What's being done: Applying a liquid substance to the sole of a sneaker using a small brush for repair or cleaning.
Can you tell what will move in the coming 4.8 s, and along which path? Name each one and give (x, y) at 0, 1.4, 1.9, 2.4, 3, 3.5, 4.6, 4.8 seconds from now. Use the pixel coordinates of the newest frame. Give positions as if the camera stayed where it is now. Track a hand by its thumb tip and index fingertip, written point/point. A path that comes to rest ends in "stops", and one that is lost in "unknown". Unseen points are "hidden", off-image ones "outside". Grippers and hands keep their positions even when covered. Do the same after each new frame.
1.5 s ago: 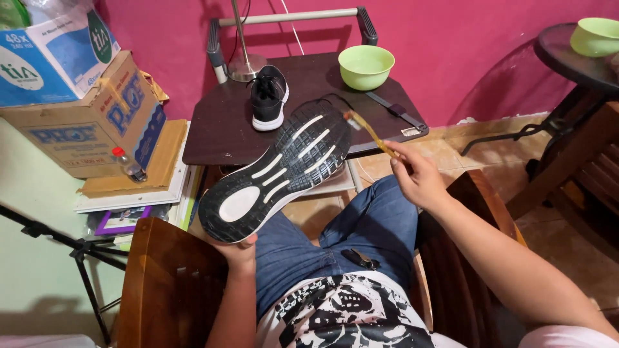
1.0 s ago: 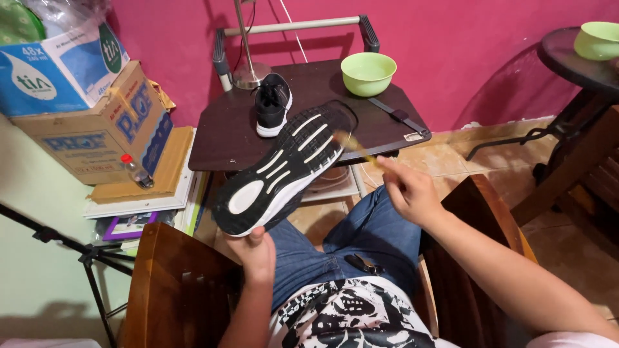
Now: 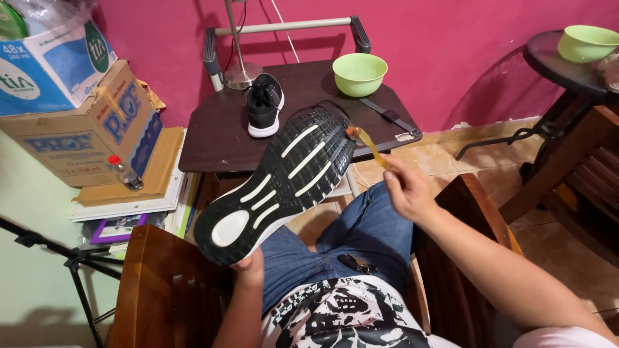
black sneaker with white sole: (276, 184) (294, 200) (300, 202) (299, 201) (295, 198) (287, 192) (275, 185) (274, 185)
yellow toothbrush: (374, 152) (381, 139) (367, 153) (346, 187) (364, 150) (337, 182) (320, 198) (339, 168)
left hand: (231, 253)/(218, 201) (288, 267)/(231, 244) (293, 264)/(249, 244) (295, 267)/(245, 242) (258, 269)/(242, 239) (252, 263)/(228, 233) (282, 257)/(214, 221) (282, 257)/(212, 223)
right hand: (387, 173)/(382, 157) (396, 164)/(391, 149) (379, 175)/(375, 159) (375, 197)/(358, 184) (379, 177)/(371, 156) (364, 196)/(354, 183) (352, 216)/(337, 201) (366, 196)/(354, 177)

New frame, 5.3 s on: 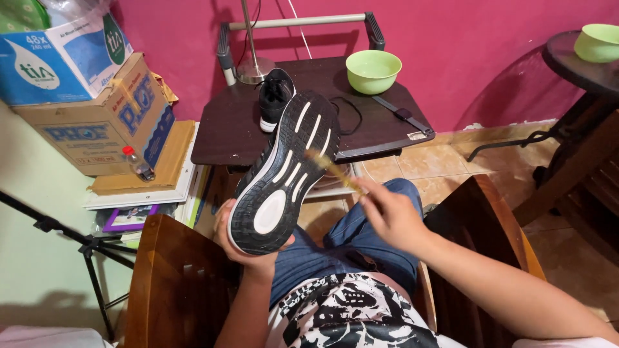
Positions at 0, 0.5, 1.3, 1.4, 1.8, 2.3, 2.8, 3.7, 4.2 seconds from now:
black sneaker with white sole: (284, 175) (287, 175) (289, 176) (292, 178) (301, 182) (309, 188) (307, 183) (307, 180) (305, 176)
yellow toothbrush: (340, 175) (337, 177) (363, 149) (353, 167) (356, 162) (363, 158) (331, 194) (325, 202) (371, 154)
left hand: (292, 243)/(224, 214) (296, 242)/(229, 212) (297, 233)/(229, 209) (298, 236)/(232, 209) (286, 245)/(257, 217) (287, 257)/(270, 217) (293, 236)/(268, 205) (303, 225)/(269, 203) (294, 234)/(307, 227)
right hand: (365, 201)/(354, 182) (360, 208)/(351, 187) (381, 180)/(372, 160) (379, 186)/(369, 171) (380, 185)/(370, 169) (382, 186)/(373, 166) (355, 215)/(343, 198) (351, 222)/(340, 206) (390, 170)/(380, 156)

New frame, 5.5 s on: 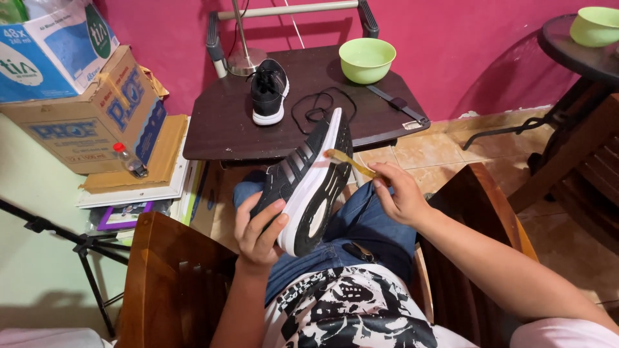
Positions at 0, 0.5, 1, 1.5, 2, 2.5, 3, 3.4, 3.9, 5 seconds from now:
black sneaker with white sole: (307, 182) (308, 183) (299, 175) (302, 168) (305, 169) (313, 172) (306, 181) (289, 173) (288, 169) (293, 174)
yellow toothbrush: (358, 166) (348, 172) (349, 171) (362, 151) (372, 134) (375, 133) (364, 142) (359, 158) (337, 139) (330, 182)
left hand: (296, 239)/(290, 215) (291, 237)/(289, 216) (284, 226)/(306, 222) (294, 233)/(311, 227) (299, 231)/(316, 227) (307, 231)/(323, 224) (303, 221)/(306, 196) (295, 211)/(303, 190) (292, 211)/(299, 187) (294, 200)/(256, 201)
right hand: (375, 181)/(368, 165) (373, 182)/(362, 170) (386, 170)/(369, 165) (394, 162)/(379, 152) (404, 149)/(391, 136) (403, 149)/(391, 137) (394, 158)/(383, 145) (383, 166)/(375, 156) (353, 155)/(348, 150) (300, 208)/(313, 199)

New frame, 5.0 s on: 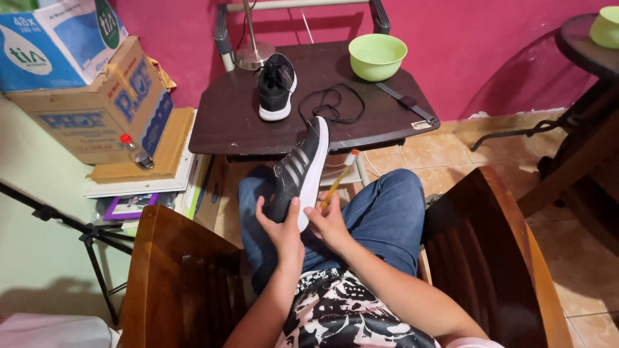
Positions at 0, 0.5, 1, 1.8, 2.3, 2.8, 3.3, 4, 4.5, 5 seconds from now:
black sneaker with white sole: (300, 172) (279, 157) (286, 160) (283, 163) (288, 163) (292, 166) (296, 167) (286, 175) stops
yellow toothbrush: (338, 181) (348, 166) (311, 199) (348, 160) (327, 189) (351, 159) (377, 145) (372, 164) (397, 145) (389, 153)
left hand: (301, 198)/(262, 197) (266, 189)/(219, 174) (272, 205)/(224, 193) (272, 216)/(224, 211) (284, 225)/(239, 236) (290, 227)/(262, 241) (292, 236)/(252, 240) (261, 220)/(212, 205) (255, 224)/(206, 206) (264, 226)/(212, 210)
right hand: (306, 206)/(319, 198) (357, 188)/(345, 189) (322, 218)/(317, 207) (362, 196)/(357, 177) (346, 212)/(338, 192) (367, 198)/(362, 180) (391, 182)/(388, 164) (397, 191)/(394, 174) (416, 180)/(412, 161) (409, 187)/(405, 168)

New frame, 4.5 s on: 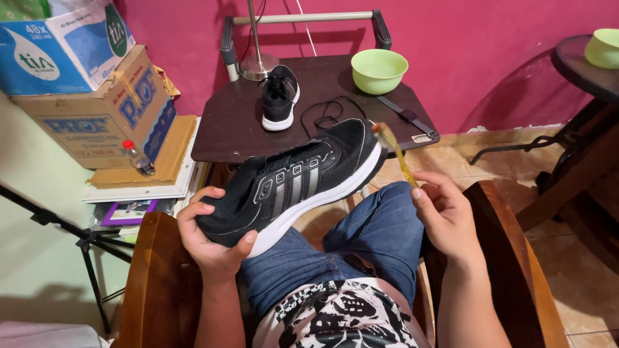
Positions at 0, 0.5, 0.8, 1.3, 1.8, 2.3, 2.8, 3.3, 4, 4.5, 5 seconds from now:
black sneaker with white sole: (290, 186) (289, 184) (292, 182) (303, 185) (309, 187) (310, 187) (292, 173) (297, 171) (308, 174) (313, 178) (307, 175)
yellow toothbrush: (399, 157) (392, 165) (366, 185) (374, 177) (378, 164) (390, 160) (360, 178) (351, 171) (341, 175) (334, 194) (353, 176)
left hand: (259, 232)/(210, 213) (267, 235)/(215, 217) (275, 235)/(223, 223) (289, 253)/(256, 250) (296, 260)/(282, 258) (293, 248)/(274, 251) (271, 223)/(225, 213) (279, 209)/(240, 203) (291, 212)/(251, 201) (299, 216)/(259, 207) (300, 222)/(261, 216)
right hand: (418, 192)/(414, 173) (411, 198)/(407, 180) (393, 213)/(385, 194) (399, 212)/(391, 193) (397, 203)/(391, 181) (406, 195)/(404, 178) (381, 209)/(375, 190) (368, 204)/(362, 184) (362, 210)/(354, 191) (360, 220)/(349, 203) (374, 209)/(364, 190)

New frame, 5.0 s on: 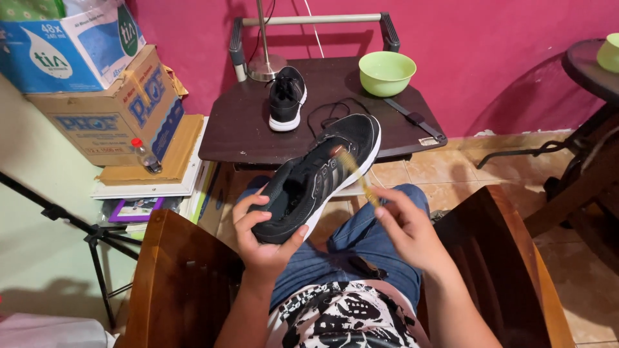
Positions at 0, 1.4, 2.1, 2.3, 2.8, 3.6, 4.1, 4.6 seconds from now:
yellow toothbrush: (360, 178) (372, 167) (361, 186) (369, 173) (360, 187) (371, 180) (318, 213) (331, 198)
left hand: (307, 223)/(268, 216) (307, 230)/(267, 226) (312, 233)/(274, 234) (313, 235)/(278, 237) (310, 232)/(273, 232) (281, 221)/(240, 211) (297, 214)/(263, 204) (294, 212)/(259, 200)
right hand: (381, 211)/(371, 192) (390, 203)/(383, 183) (386, 221)/(372, 201) (394, 209)/(382, 189) (385, 215)/(375, 196) (395, 208)/(388, 188) (346, 235)/(333, 218) (355, 221)/(344, 203)

